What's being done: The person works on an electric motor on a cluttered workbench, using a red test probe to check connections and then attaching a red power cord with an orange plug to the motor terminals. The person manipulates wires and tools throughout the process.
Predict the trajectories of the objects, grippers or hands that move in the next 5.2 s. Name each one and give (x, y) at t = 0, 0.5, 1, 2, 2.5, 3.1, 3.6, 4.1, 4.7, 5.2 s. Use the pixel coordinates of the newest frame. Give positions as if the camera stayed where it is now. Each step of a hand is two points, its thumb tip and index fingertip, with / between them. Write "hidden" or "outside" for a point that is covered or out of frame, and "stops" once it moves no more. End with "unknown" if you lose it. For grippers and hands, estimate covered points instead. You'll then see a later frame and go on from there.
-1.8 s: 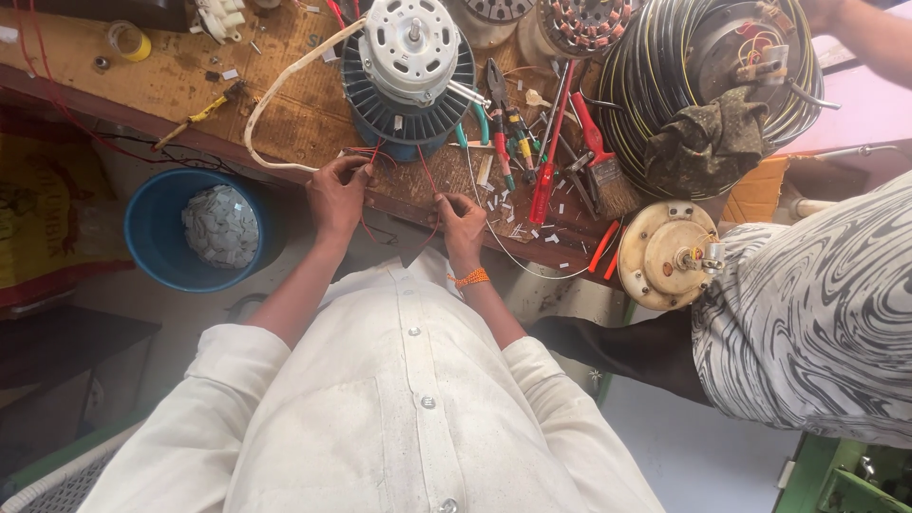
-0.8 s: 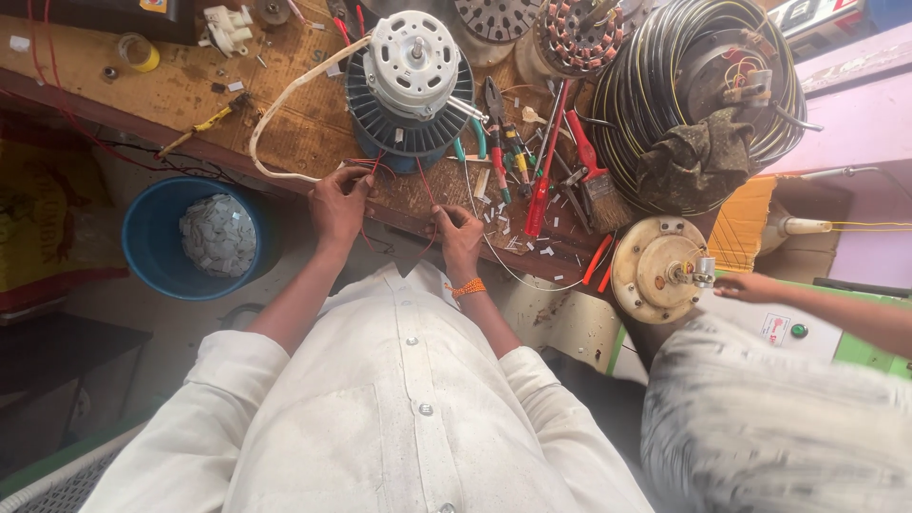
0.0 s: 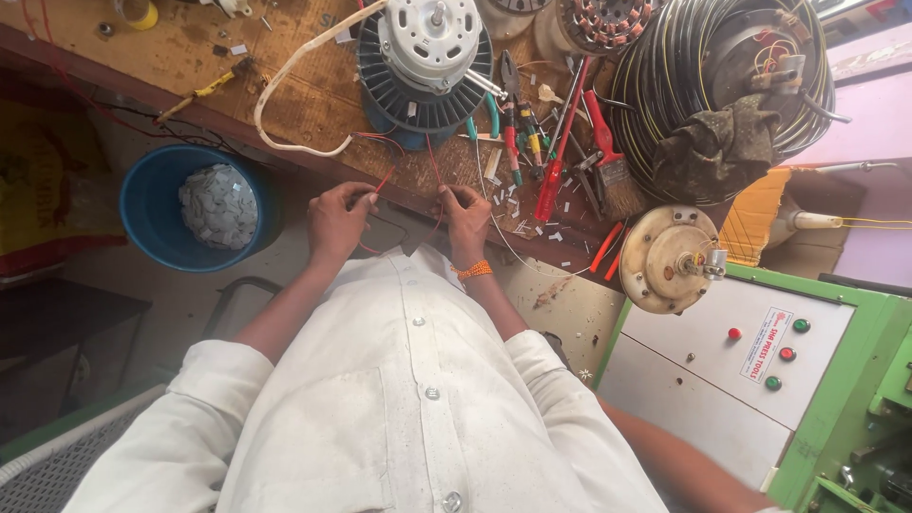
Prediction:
left hand: (372, 195)/(372, 189) (377, 200)/(377, 196) (375, 200)/(374, 197) (383, 194)/(381, 198) (385, 182)/(383, 189) (385, 181)/(383, 187) (384, 179)/(383, 186) (385, 178)/(383, 185) (380, 200)/(379, 205) (379, 198)/(377, 205)

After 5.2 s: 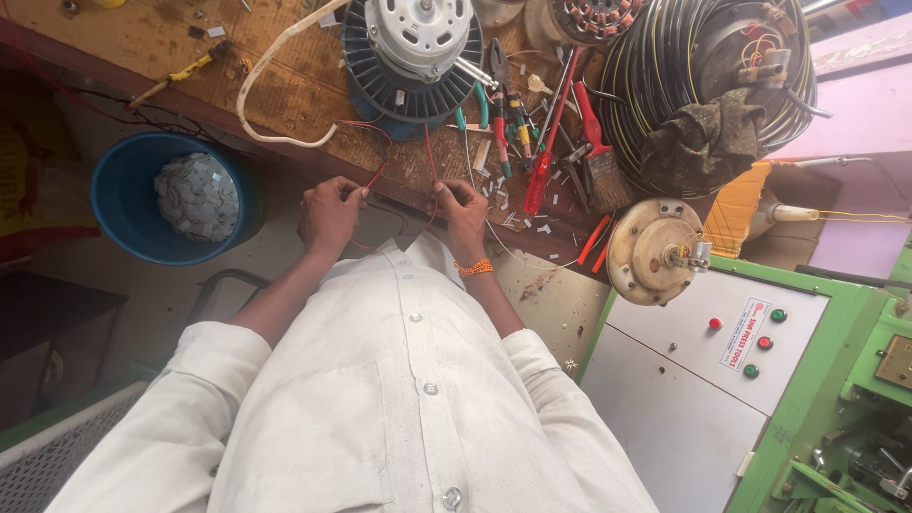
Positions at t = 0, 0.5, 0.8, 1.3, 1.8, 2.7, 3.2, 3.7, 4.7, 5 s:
red test lead cord with orange plug: (433, 218) (424, 199) (423, 200) (420, 195) (422, 188) (421, 164) (437, 203) stops
right hand: (436, 187)/(432, 189) (425, 194)/(426, 200) (423, 197)/(426, 201) (423, 194)/(426, 200) (422, 185)/(424, 191) (422, 161)/(427, 163) (438, 179)/(439, 185) stops

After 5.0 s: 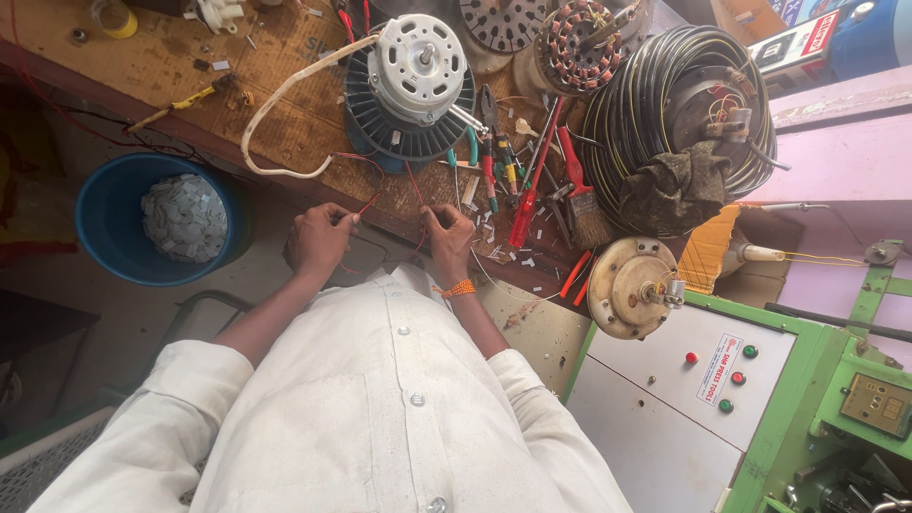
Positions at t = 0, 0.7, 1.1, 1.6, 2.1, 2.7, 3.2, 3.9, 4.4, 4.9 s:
red test lead cord with orange plug: (423, 235) (421, 237) (423, 238) (422, 238) (414, 254) (153, 205) (70, 229) (62, 217) (53, 208) (53, 203)
white electric motor with cream cable: (419, 67) (419, 67) (419, 67) (419, 67) (419, 67) (419, 67) (447, 68) (449, 63) (451, 75) (463, 75)
left hand: (354, 218)/(352, 226) (352, 216)/(351, 223) (354, 216)/(352, 223) (362, 232)/(364, 231) (349, 262)/(363, 254) (122, 193)/(146, 181) (11, 203)/(46, 199) (11, 168)/(34, 167) (11, 154)/(33, 153) (18, 152)/(37, 151)
right hand: (424, 209)/(423, 216) (424, 209)/(423, 215) (424, 209)/(423, 215) (424, 212)/(423, 216) (447, 239)/(451, 227) (340, 120)/(334, 104) (396, 35)/(380, 20) (387, 27)/(389, 19) (381, 42)/(393, 33) (390, 42)/(429, 40)

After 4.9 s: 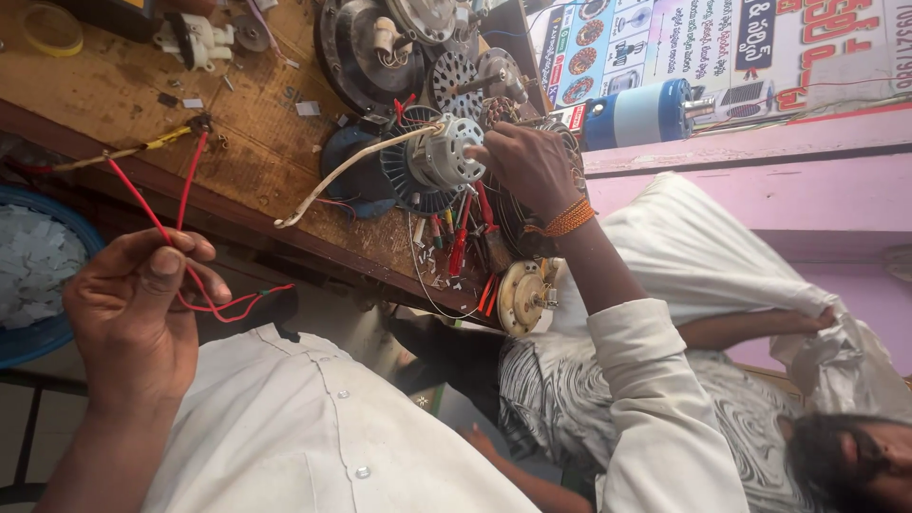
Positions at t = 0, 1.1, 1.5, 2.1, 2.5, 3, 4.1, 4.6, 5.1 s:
red test lead cord with orange plug: (211, 308) (207, 285) (209, 287) (252, 290) (289, 299) (287, 307) (413, 252) (445, 267) (487, 253)
white electric motor with cream cable: (450, 152) (448, 162) (437, 164) (435, 167) (431, 163) (436, 158) (455, 166) stops
left hand: (173, 257)/(185, 253) (161, 228)/(176, 228) (159, 227)/(175, 231) (210, 231)/(219, 223) (245, 231)/(254, 221) (235, 245)/(250, 231) (416, 267)/(420, 265) (423, 256)/(427, 236) (408, 256)/(408, 248)
right hand: (469, 153)/(502, 158) (479, 165)/(486, 157) (457, 167)/(486, 162) (437, 201)/(452, 130) (434, 194)/(449, 128) (431, 181)/(451, 126) (430, 283)/(402, 265) (463, 269)/(451, 266) (491, 261)/(483, 259)

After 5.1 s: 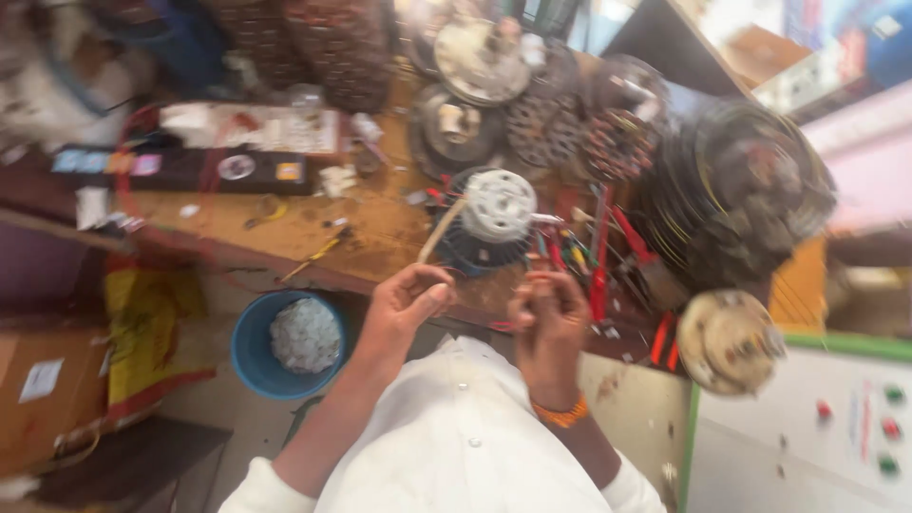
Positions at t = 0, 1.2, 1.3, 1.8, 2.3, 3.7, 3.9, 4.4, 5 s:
red test lead cord with orange plug: (542, 278) (573, 352) (567, 352) (568, 351) (569, 341) (560, 374) (560, 377) (565, 387) (560, 372)
white plug adapter: (191, 121) (189, 97) (192, 103) (197, 102) (182, 111) (161, 99) stops
left hand: (443, 290)/(447, 283) (184, 120)/(198, 83) (184, 122)/(206, 86) (176, 110)/(202, 82) (159, 123)/(175, 103) (222, 111)/(258, 95) (253, 119)/(277, 114) (255, 107)/(281, 105) (238, 129)/(252, 99)
right hand: (547, 285)/(539, 284) (660, 352)/(645, 349) (657, 352)/(645, 348) (653, 353)/(643, 351) (658, 332)/(647, 333) (654, 369)/(646, 368) (659, 376)/(648, 372) (664, 390)/(652, 387) (667, 386)/(657, 381)

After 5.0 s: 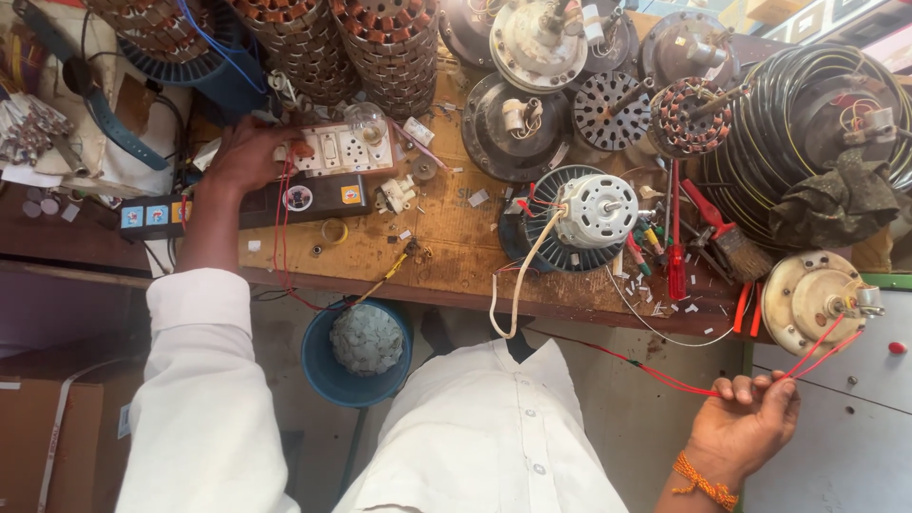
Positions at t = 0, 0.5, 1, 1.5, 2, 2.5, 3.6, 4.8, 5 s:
red test lead cord with orange plug: (681, 385) (667, 371) (602, 390) (330, 384) (375, 402) (364, 456) (341, 442) (492, 256) (498, 263)
white electric motor with cream cable: (598, 211) (598, 211) (598, 211) (598, 211) (598, 211) (597, 217) (600, 232) (606, 225) (607, 228)
left hand: (288, 169)/(295, 134) (288, 165)/(281, 146) (209, 337)/(236, 359) (350, 424)/(367, 386) (318, 403)/(336, 400) (298, 462)/(317, 463) (282, 467)/(294, 457) (586, 150)/(579, 155) (582, 148)/(577, 155)
right hand: (793, 382)/(780, 377) (785, 377)/(774, 374) (698, 386)/(693, 381) (358, 424)/(359, 395) (634, 250)/(634, 230) (640, 222)/(621, 206) (618, 233)/(634, 217) (635, 221)/(625, 217) (630, 222)/(623, 216)

